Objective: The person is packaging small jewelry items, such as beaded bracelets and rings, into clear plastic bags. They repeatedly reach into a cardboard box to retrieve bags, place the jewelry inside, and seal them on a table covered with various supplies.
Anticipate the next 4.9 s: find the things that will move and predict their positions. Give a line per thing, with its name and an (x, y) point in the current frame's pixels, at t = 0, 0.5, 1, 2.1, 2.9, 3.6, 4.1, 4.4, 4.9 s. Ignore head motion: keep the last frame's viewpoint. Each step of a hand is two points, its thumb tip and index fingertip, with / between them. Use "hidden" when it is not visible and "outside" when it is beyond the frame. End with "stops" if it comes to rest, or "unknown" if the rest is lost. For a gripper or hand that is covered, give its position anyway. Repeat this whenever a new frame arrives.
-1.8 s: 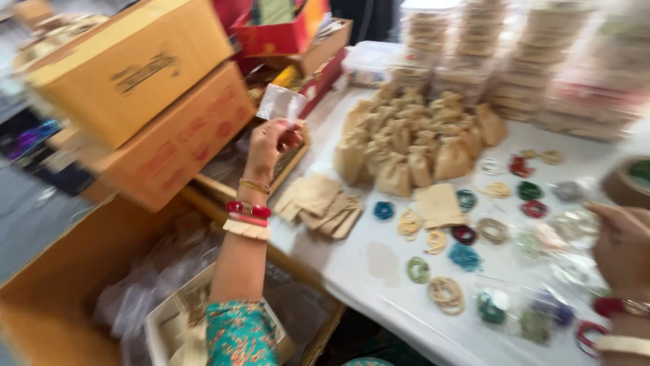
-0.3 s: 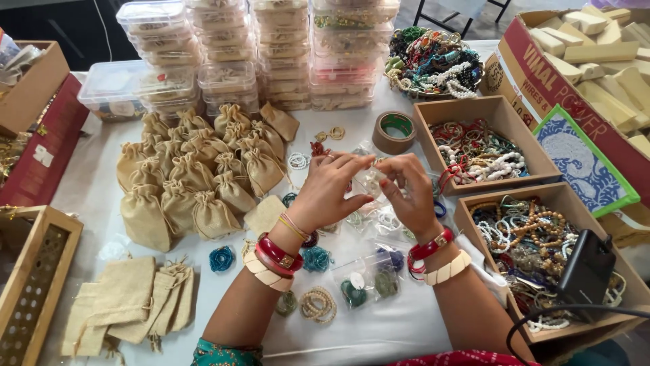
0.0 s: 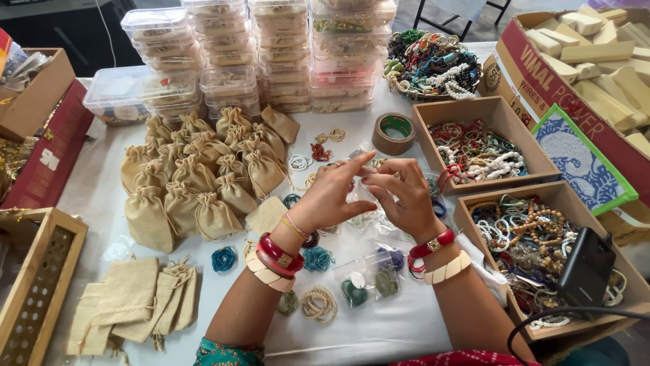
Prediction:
small clear zip bag: (363, 186) (366, 188) (358, 187) (332, 166) (337, 174) (361, 197) (351, 187) (363, 193) (359, 192)
coiled turquoise bead strand: (317, 257) (317, 257) (317, 257) (317, 257) (333, 248) (359, 196) (351, 187) (362, 195) (358, 194)
left hand: (374, 210)/(373, 152) (366, 184)/(363, 180) (366, 190)/(351, 181) (342, 176)/(343, 152) (343, 185)/(347, 161) (370, 210)/(368, 188) (366, 200)/(371, 177) (374, 211)/(374, 191) (373, 209)/(368, 183)
right hand: (370, 187)/(369, 179) (379, 177)/(383, 176) (367, 192)/(367, 182) (368, 200)/(368, 192) (340, 253)/(327, 249) (370, 195)/(367, 176) (367, 201)/(366, 170) (378, 183)/(385, 167) (375, 183)/(372, 174)

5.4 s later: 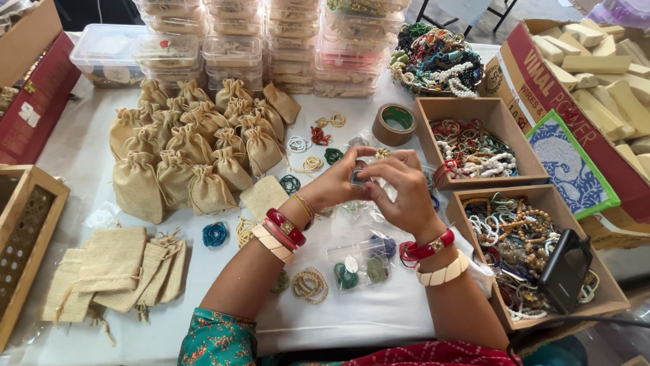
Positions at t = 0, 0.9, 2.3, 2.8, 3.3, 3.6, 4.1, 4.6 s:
small clear zip bag: (361, 174) (375, 171) (372, 181) (371, 173) (368, 174) (365, 174) (343, 215) (323, 235)
coiled turquoise bead strand: (359, 177) (377, 174) (371, 186) (367, 177) (366, 177) (365, 176) (344, 217) (325, 236)
left hand: (376, 194)/(377, 153) (370, 172)/(372, 162) (373, 164)/(366, 165) (369, 157)/(363, 162) (373, 183)/(361, 174) (375, 183)/(365, 172) (351, 217)/(350, 203) (339, 219)/(331, 206)
right hand: (371, 183)/(365, 172) (389, 161)/(390, 156) (378, 166)/(383, 164) (383, 163)/(386, 160) (381, 162)/(382, 163) (382, 160)/(385, 160) (409, 142)/(408, 143) (415, 151)/(424, 147)

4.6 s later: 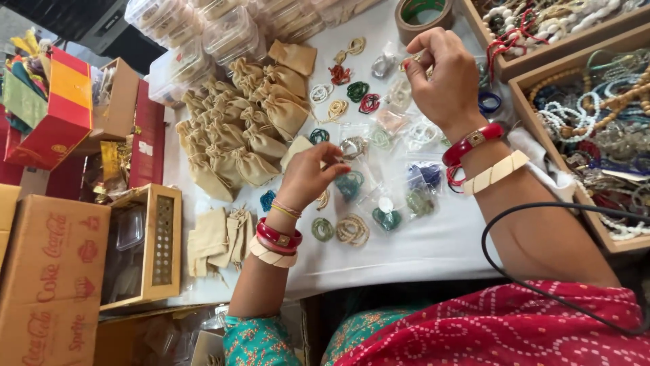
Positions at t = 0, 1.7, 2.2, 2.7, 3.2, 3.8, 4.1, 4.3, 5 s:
small clear zip bag: hidden hidden (133, 279) (158, 211) (334, 148) (324, 156) (327, 158) stops
left hand: (348, 167)/(339, 155) (127, 286)/(119, 287) (123, 293)/(118, 287) (136, 212)/(136, 213) (336, 153)/(320, 134) (330, 161)/(317, 133) (337, 161)/(335, 152) (340, 163)/(333, 160) (330, 160)/(327, 157)

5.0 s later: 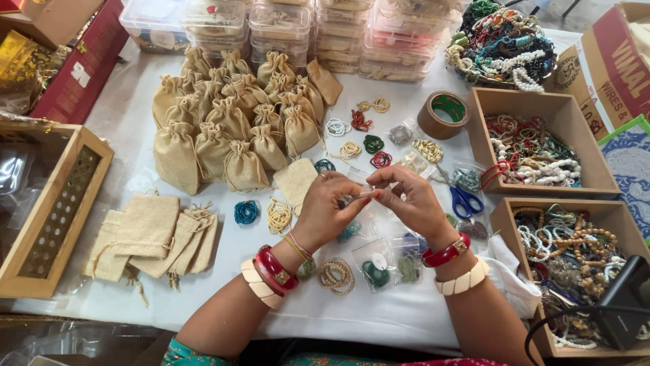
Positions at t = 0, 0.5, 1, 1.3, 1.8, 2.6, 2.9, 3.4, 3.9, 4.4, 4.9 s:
left hand: (369, 200)/(366, 196) (362, 202)/(366, 197) (361, 191)/(361, 187) (364, 192)/(355, 190) (367, 196)/(351, 194) (361, 187)/(360, 182) (363, 190)/(357, 184) (356, 189)/(349, 183) (372, 208)/(369, 173) (377, 213)/(370, 168) (363, 205)/(359, 175)
right hand: (376, 193)/(373, 180) (377, 192)/(376, 181) (377, 181)/(378, 171) (380, 180)/(382, 179) (373, 187)/(370, 186) (372, 187)/(371, 185) (367, 188)/(371, 185) (377, 186)/(384, 183) (378, 190)/(382, 181) (372, 196)/(384, 192) (369, 201)/(366, 191)

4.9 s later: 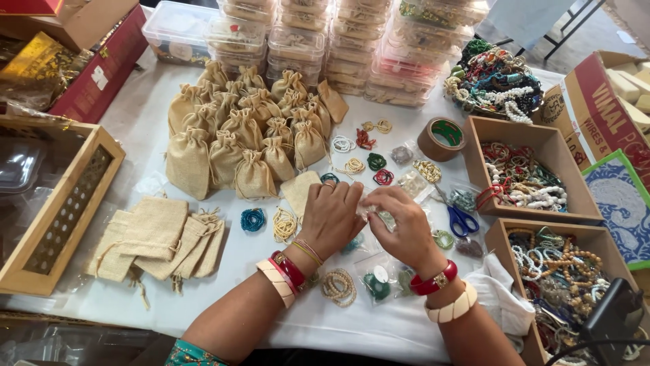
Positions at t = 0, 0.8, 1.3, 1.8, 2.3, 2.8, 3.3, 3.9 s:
left hand: (364, 219)/(361, 190) (371, 211)/(368, 176) (371, 221)/(380, 204) (375, 229)/(378, 212) (380, 240)/(386, 196) (365, 226)/(383, 192) (368, 214)/(360, 206) (369, 229)/(365, 210)
right hand: (371, 215)/(368, 206) (375, 208)/(372, 202) (378, 221)/(368, 213) (381, 219)/(378, 216) (378, 220)/(375, 218) (383, 205)/(379, 199) (376, 218)/(372, 208) (372, 219)/(360, 219)

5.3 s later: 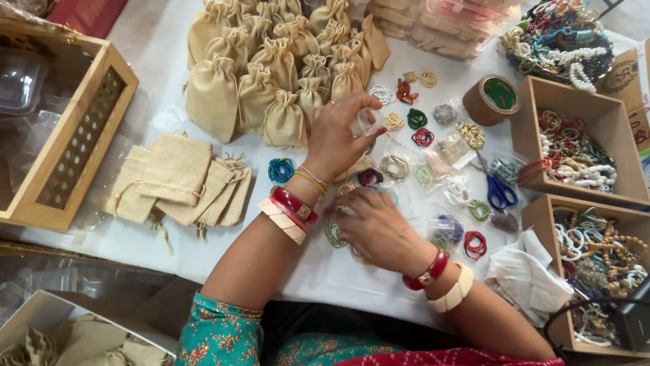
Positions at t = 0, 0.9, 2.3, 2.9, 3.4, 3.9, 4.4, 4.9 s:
small clear zip bag: (368, 122) (368, 137) (395, 177) (396, 179) (399, 177) (402, 172) (396, 181) (396, 171)
coiled beige bead strand: (357, 252) (366, 247) (410, 174) (394, 178) (395, 177) (398, 175) (392, 184) (392, 176)
left hand: (383, 129)/(377, 106) (382, 143)/(377, 123) (409, 194)/(412, 169) (407, 198)/(419, 166) (404, 202)/(421, 159) (403, 174)/(409, 168) (399, 157)/(411, 165) (396, 159)/(403, 159)
right hand: (345, 233)/(332, 217) (371, 237)/(375, 230) (423, 180)/(416, 157) (422, 190)/(405, 176) (412, 195)/(402, 188) (424, 171)/(428, 158) (412, 182)/(412, 175) (416, 171)/(423, 163)

